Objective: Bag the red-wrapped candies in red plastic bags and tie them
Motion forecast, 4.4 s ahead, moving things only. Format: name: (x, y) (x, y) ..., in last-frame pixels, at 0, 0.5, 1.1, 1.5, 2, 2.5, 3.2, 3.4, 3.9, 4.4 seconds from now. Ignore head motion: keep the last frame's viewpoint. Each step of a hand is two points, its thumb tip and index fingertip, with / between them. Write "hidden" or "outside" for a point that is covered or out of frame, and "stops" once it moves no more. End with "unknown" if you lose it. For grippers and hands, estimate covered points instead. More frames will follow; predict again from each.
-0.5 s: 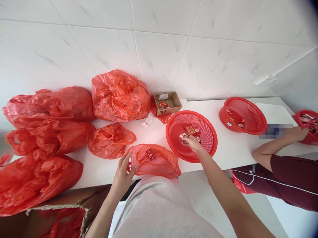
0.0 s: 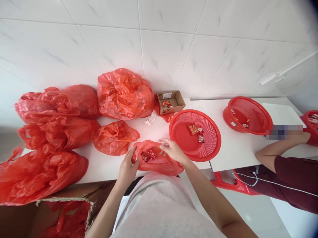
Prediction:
red plastic bag: (157, 159) (156, 159) (156, 160) (156, 160) (158, 157) (157, 158) (151, 160) (152, 160) (151, 161) (149, 166)
red and white wrapped candy: (201, 139) (197, 138) (162, 149) (149, 155) (149, 155) (149, 155) hidden hidden hidden hidden
orange-red wrapped candies: (194, 130) (194, 130) (194, 130) (192, 130) (190, 130) (185, 133) (144, 158) (143, 159) (143, 159) (143, 165)
left hand: (138, 157)/(136, 145) (137, 158)/(134, 146) (136, 156)/(132, 145) (135, 157)/(130, 146) (139, 155)/(133, 145) (138, 155)/(133, 144) (132, 161)/(128, 149) (132, 161)/(127, 149) (127, 168)/(126, 169) (125, 173)/(124, 173)
right hand: (161, 147)/(159, 142) (194, 140)/(196, 136) (166, 145)/(162, 142) (188, 129)/(187, 125) (187, 133)/(193, 128) (181, 135)/(182, 134) (152, 153)/(152, 156) (157, 151)/(154, 152) (173, 159)/(169, 151) (170, 154)/(169, 153)

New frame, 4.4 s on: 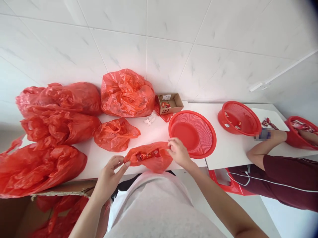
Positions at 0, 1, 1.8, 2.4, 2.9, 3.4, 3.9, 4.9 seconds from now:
red plastic bag: (151, 157) (147, 162) (152, 161) (154, 146) (152, 162) (155, 167) (157, 171) (149, 154)
left hand: (129, 162)/(128, 164) (147, 151)/(148, 160) (142, 151)/(147, 145) (144, 169)/(152, 165) (145, 154)/(148, 143) (149, 163)/(155, 156) (154, 170)/(161, 164) (146, 148)/(150, 147)
right hand: (170, 148)/(169, 148) (152, 155)/(150, 153) (149, 149)/(145, 152) (164, 129)/(163, 133) (157, 140)/(153, 144) (157, 145)/(155, 149) (153, 155)/(154, 159) (153, 139)/(153, 139)

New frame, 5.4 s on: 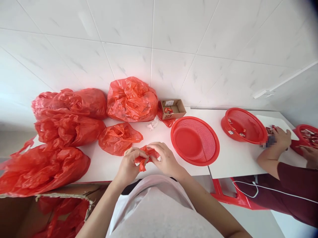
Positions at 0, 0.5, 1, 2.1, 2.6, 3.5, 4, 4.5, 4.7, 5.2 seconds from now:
red plastic bag: (147, 157) (147, 165) (145, 162) hidden hidden hidden hidden hidden hidden hidden
red plastic basket: (195, 141) (195, 141) (195, 141) (195, 141) (195, 141) (195, 141) (195, 141) (201, 133) (212, 128) (242, 126)
red plastic basket: (244, 126) (244, 126) (244, 126) (244, 126) (244, 126) (244, 126) (244, 126) (247, 126) (248, 125) (207, 131)
orange-red candy packet: hidden hidden hidden hidden hidden hidden hidden hidden (238, 122) (207, 124)
left hand: (146, 160)/(147, 159) (140, 154)/(141, 147) (138, 154)/(142, 153) unknown
right hand: (153, 156)/(148, 152) (146, 155)/(144, 155) (151, 155)/(150, 157) (159, 154)/(161, 157) (165, 155)/(167, 158) (178, 153)/(177, 157) (231, 135)/(240, 135) unknown

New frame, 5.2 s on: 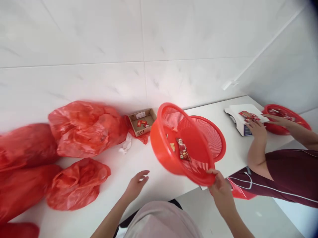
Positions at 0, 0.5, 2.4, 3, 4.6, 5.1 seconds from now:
red plastic bag: hidden hidden hidden (102, 216) (135, 212) (142, 203)
red plastic basket: (182, 143) (176, 159) (171, 152) stops
orange-red candy packet: (172, 147) (174, 166) (168, 159) stops
dark red wrapped candies: hidden (184, 166) (179, 161) stops
red and white candy bar: hidden (172, 146) (174, 140) stops
left hand: (147, 176)/(148, 172) (79, 182)/(83, 171) unknown
right hand: (203, 179)/(207, 173) (183, 193)/(187, 184) (88, 208)/(96, 192) (136, 183)/(139, 181) (142, 200)/(136, 194) (166, 157)/(165, 154)

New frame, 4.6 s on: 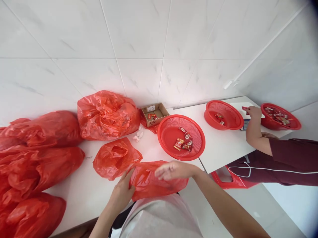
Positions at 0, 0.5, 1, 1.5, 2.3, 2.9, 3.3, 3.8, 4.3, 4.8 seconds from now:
red plastic bag: (157, 180) (162, 173) (163, 171) (160, 169) (159, 169) (159, 170) (163, 170) (159, 173) (153, 173) (159, 167)
orange-red candy packet: (179, 143) (178, 143) (154, 161) hidden hidden hidden hidden hidden hidden (158, 163)
dark red wrapped candies: (187, 147) (187, 147) (187, 147) (187, 147) (174, 152) (175, 147) (157, 167) (154, 168) (150, 169) (151, 163)
left hand: (128, 186)/(135, 168) (138, 177)/(143, 161) (142, 179)/(145, 157) (139, 175)/(142, 157) (144, 173)/(132, 163) (143, 173)/(131, 169) (145, 169)/(145, 172) (144, 170)/(143, 171) (132, 181)/(132, 167) (139, 167)/(137, 169)
right hand: (166, 165)/(160, 162) (177, 143)/(176, 141) (153, 168)/(155, 169) unknown

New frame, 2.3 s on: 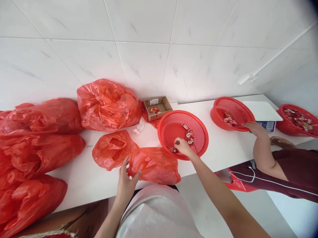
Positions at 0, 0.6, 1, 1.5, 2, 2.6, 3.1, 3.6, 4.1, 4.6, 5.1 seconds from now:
red plastic bag: (155, 166) (155, 167) (158, 168) (153, 171) (149, 169) (154, 166) (153, 163) (150, 169) (146, 171) (152, 169) (154, 162)
dark red wrapped candies: (173, 149) (174, 145) (153, 164) (150, 164) (147, 165) (146, 160) (146, 160) hidden hidden hidden hidden
red and white wrapped candies: (190, 138) (190, 138) (190, 138) (190, 138) (190, 138) (188, 135) (175, 140) (143, 167) stops
left hand: (139, 169)/(128, 157) (137, 169)/(127, 163) (139, 165)/(139, 168) (138, 167)/(138, 167) (126, 175)/(128, 162) (132, 163)/(131, 165) (128, 157)/(133, 153) (123, 162)/(129, 156) (122, 165)/(127, 158) (125, 161)/(129, 156) (131, 157)/(132, 153)
right hand: (175, 145)/(174, 144) (173, 144)/(169, 143) (150, 166)/(149, 162) unknown

